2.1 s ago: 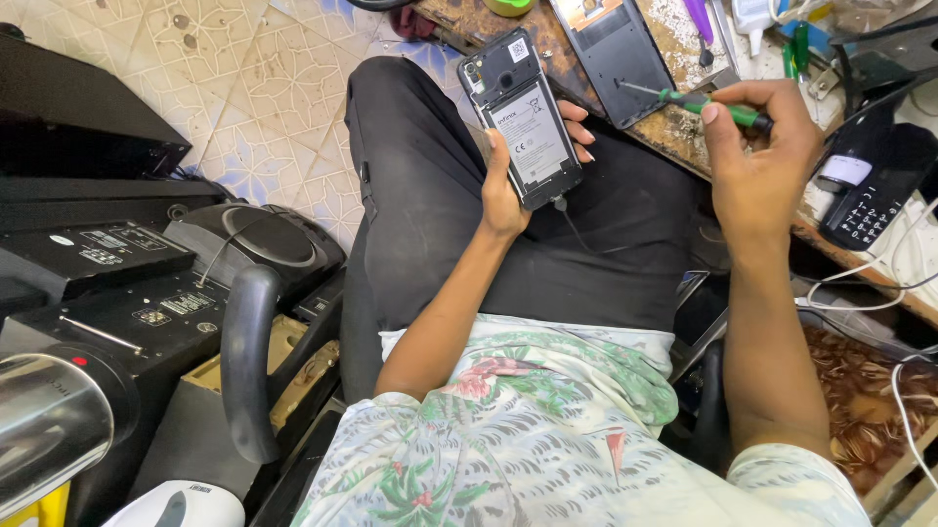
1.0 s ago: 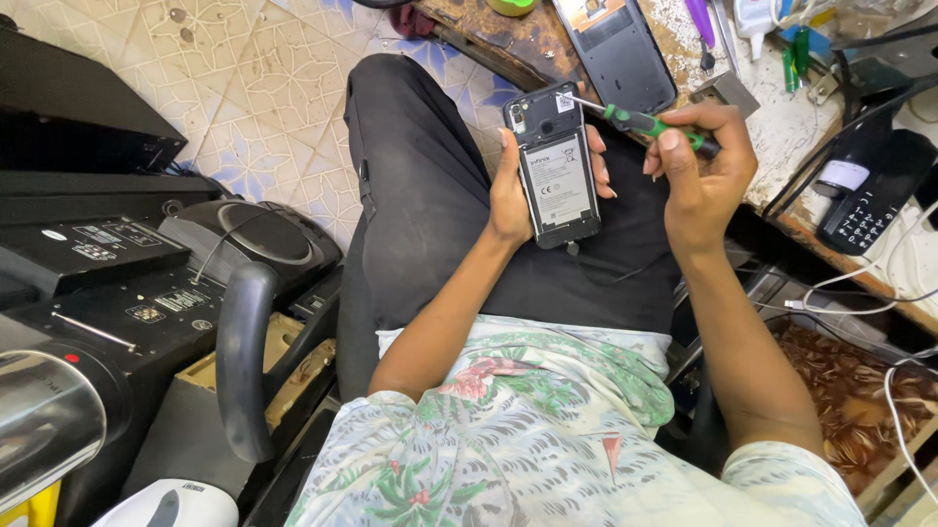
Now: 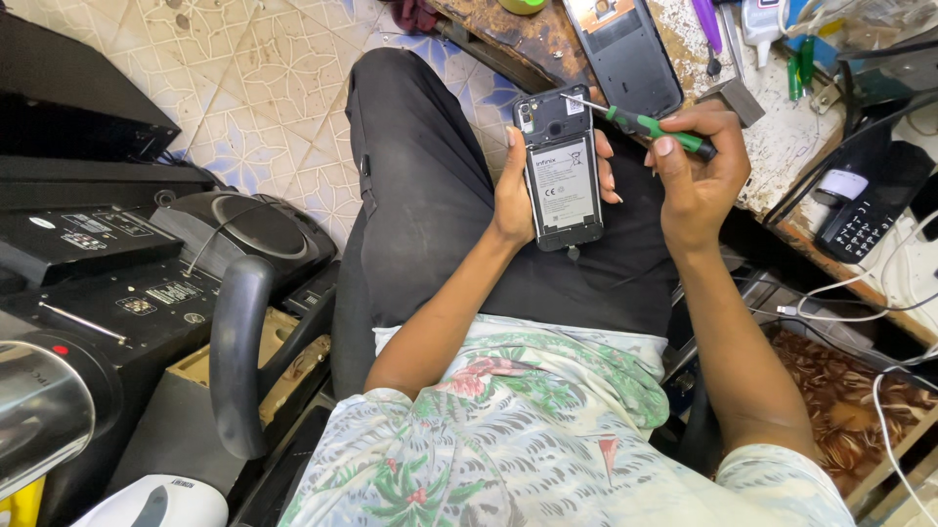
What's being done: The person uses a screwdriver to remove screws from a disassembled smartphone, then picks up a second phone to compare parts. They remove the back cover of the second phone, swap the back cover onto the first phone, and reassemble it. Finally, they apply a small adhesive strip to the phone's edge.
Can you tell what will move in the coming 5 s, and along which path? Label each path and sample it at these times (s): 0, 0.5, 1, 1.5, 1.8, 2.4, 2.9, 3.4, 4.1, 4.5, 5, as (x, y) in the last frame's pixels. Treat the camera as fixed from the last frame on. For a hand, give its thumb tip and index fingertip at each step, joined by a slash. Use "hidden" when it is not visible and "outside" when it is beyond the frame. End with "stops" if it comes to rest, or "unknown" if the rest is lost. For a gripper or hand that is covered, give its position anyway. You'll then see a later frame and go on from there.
opened smartphone with exposed battery: (558, 167) (557, 167) (554, 160) (540, 154) (539, 154) (540, 154) (539, 157) (539, 156) (541, 159) (543, 160) (549, 162)
green and black screwdriver: (642, 127) (644, 128) (641, 128) (686, 109) (689, 111) (689, 121) (679, 121) (675, 127) (660, 129) stops
left hand: (508, 133)/(613, 150) (507, 131)/(609, 148) (498, 124)/(606, 131) (506, 125)/(578, 94) (506, 125)/(579, 92) (507, 123)/(578, 90) (509, 125)/(579, 91) (507, 128)/(580, 92) (512, 129)/(585, 96) (517, 131)/(588, 98) (533, 139)/(588, 92)
right hand: (668, 139)/(668, 132) (667, 142)/(668, 137) (666, 143)/(668, 138) (712, 128)/(713, 124) (713, 128)/(713, 123) (711, 133)/(706, 128) (703, 139)/(700, 135) (697, 142)/(691, 140) (677, 139)/(673, 138) (676, 142)/(668, 145) (674, 145)/(667, 146)

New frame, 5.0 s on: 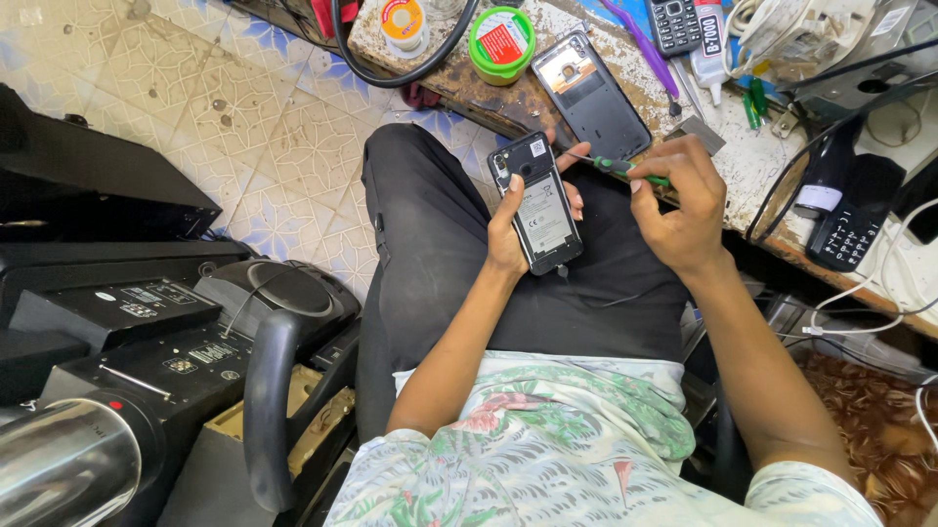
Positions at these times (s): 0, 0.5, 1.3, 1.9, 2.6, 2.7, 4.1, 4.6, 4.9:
opened smartphone with exposed battery: (535, 203) (536, 204) (542, 207) (555, 213) (575, 214) (575, 211) (560, 220) (553, 215) (552, 211)
green and black screwdriver: (623, 170) (621, 175) (612, 177) (624, 182) (597, 180) (602, 182) (617, 174) (650, 149) (715, 125)
left hand: (517, 185)/(563, 142) (493, 179)/(578, 146) (510, 185)/(585, 154) (528, 195)/(608, 204) (530, 209)/(610, 220) (532, 210)/(612, 217) (550, 209)/(602, 196) (510, 186)/(596, 177) (503, 179)/(595, 170)
right hand: (640, 178)/(633, 180) (643, 186)/(635, 189) (626, 191)/(621, 190) (636, 193)/(655, 192) (632, 187)/(670, 198) (627, 199)/(642, 180) (622, 199)/(642, 186) (676, 178)/(674, 157) (731, 170)/(716, 140)

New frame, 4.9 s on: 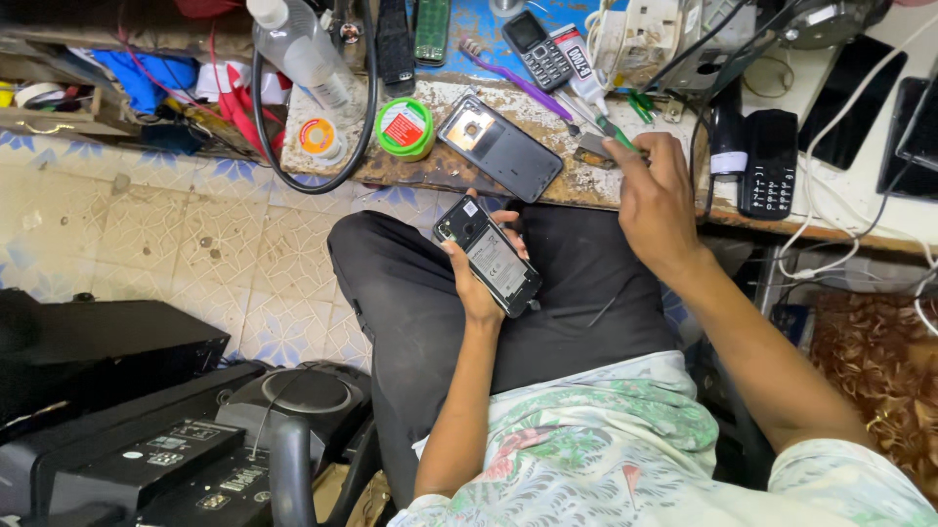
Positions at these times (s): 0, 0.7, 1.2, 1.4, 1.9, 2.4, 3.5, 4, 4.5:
opened smartphone with exposed battery: (488, 256) (501, 255) (508, 251) (510, 250) (509, 249) (507, 250) (503, 252) (482, 254) (472, 252)
left hand: (433, 244)/(514, 210) (458, 249)/(485, 203) (469, 245)/(494, 201) (470, 244)/(494, 201) (469, 245)/(490, 201) (467, 246)/(488, 201) (456, 250)/(486, 202) (429, 254)/(480, 204) (426, 252)/(470, 203)
right hand: (632, 171)/(608, 152) (931, 114)/(918, 99) (800, 111)/(905, 88) (806, 105)/(903, 85) (807, 105)/(901, 91) (808, 108)/(907, 87) (909, 145)/(928, 91) (702, 216)/(703, 195) (529, 179)/(534, 166)

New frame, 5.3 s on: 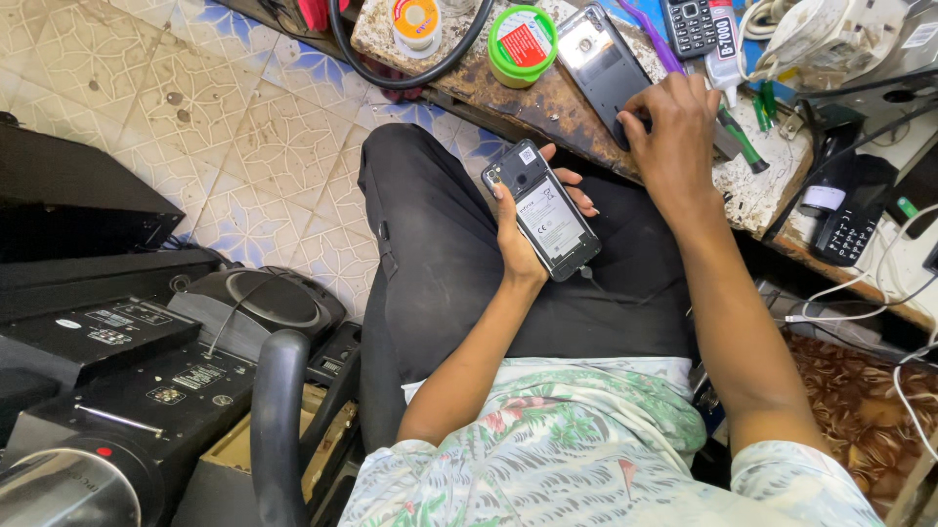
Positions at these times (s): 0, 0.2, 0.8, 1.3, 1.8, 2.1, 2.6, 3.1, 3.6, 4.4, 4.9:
dark phone back cover: (607, 73) (607, 69) (605, 64) (605, 67) (608, 69) (607, 69) (602, 77) (603, 120) (600, 124) (598, 119) (590, 114)
left hand: (500, 195)/(553, 156) (500, 195)/(552, 156) (498, 196)/(550, 158) (495, 195)/(543, 156) (493, 194)/(543, 156) (493, 194)/(541, 156) (491, 194)/(539, 155) (502, 191)/(550, 158) (522, 190)/(572, 158) stops
right hand: (621, 123)/(634, 120) (621, 110)/(635, 105) (632, 99)/(638, 102) (637, 54)/(639, 57) (626, 58)/(636, 41) (625, 52)/(634, 47) (630, 62)/(633, 58) (628, 103)/(630, 95) (630, 99)/(628, 100) (625, 117)/(628, 110) (622, 122)/(623, 116)

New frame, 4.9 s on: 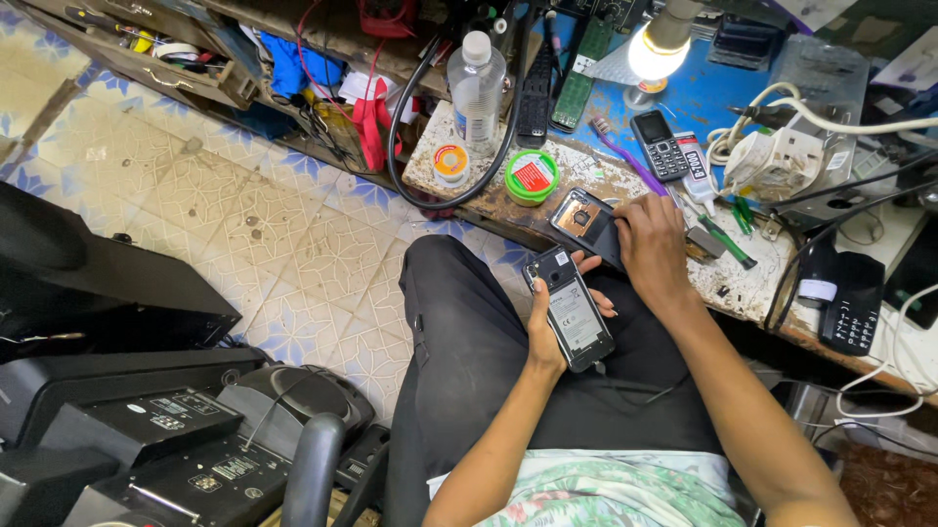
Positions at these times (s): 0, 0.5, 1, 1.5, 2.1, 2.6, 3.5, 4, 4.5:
left hand: (538, 287)/(582, 259) (537, 288)/(582, 259) (533, 287)/(579, 259) (534, 289)/(580, 258) (551, 291)/(592, 255) (555, 290)/(611, 268) (563, 295)/(597, 257) (559, 286)/(629, 307) (562, 287)/(630, 314)
right hand: (619, 233)/(619, 228) (620, 233)/(618, 230) (625, 230)/(624, 226) (637, 219)/(635, 213) (614, 225)/(619, 218) stops

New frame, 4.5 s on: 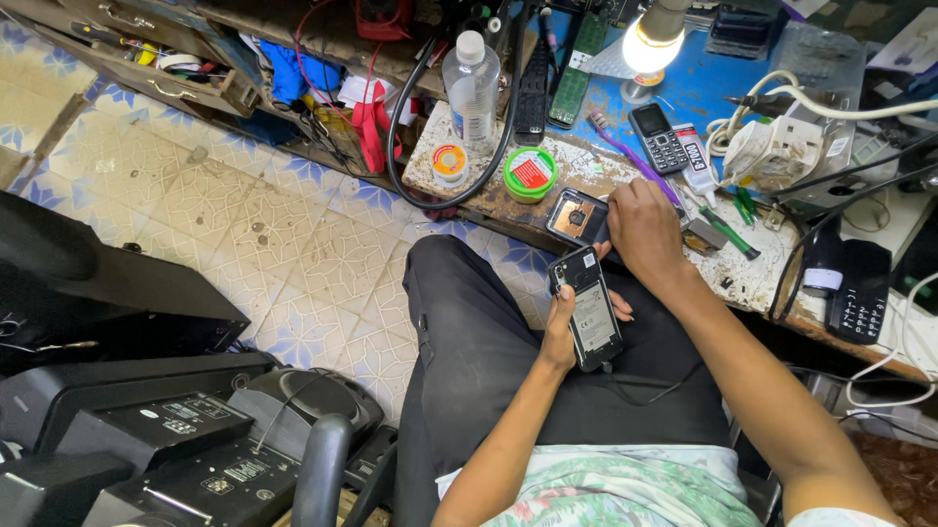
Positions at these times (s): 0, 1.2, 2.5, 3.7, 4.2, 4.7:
opened smartphone with exposed battery: (586, 309) (588, 308) (602, 311) (608, 319) stops
dark phone back cover: (589, 224) (589, 225) (617, 237) stops
black smartphone with white charging cable: (922, 269) (922, 269) outside hidden hidden outside
left hand: (565, 282)/(635, 308) (563, 284)/(623, 268) (567, 301)/(605, 260) (574, 308)/(610, 266) stops
right hand: (615, 216)/(617, 214) (614, 220)/(616, 215) (918, 259)/outside unknown

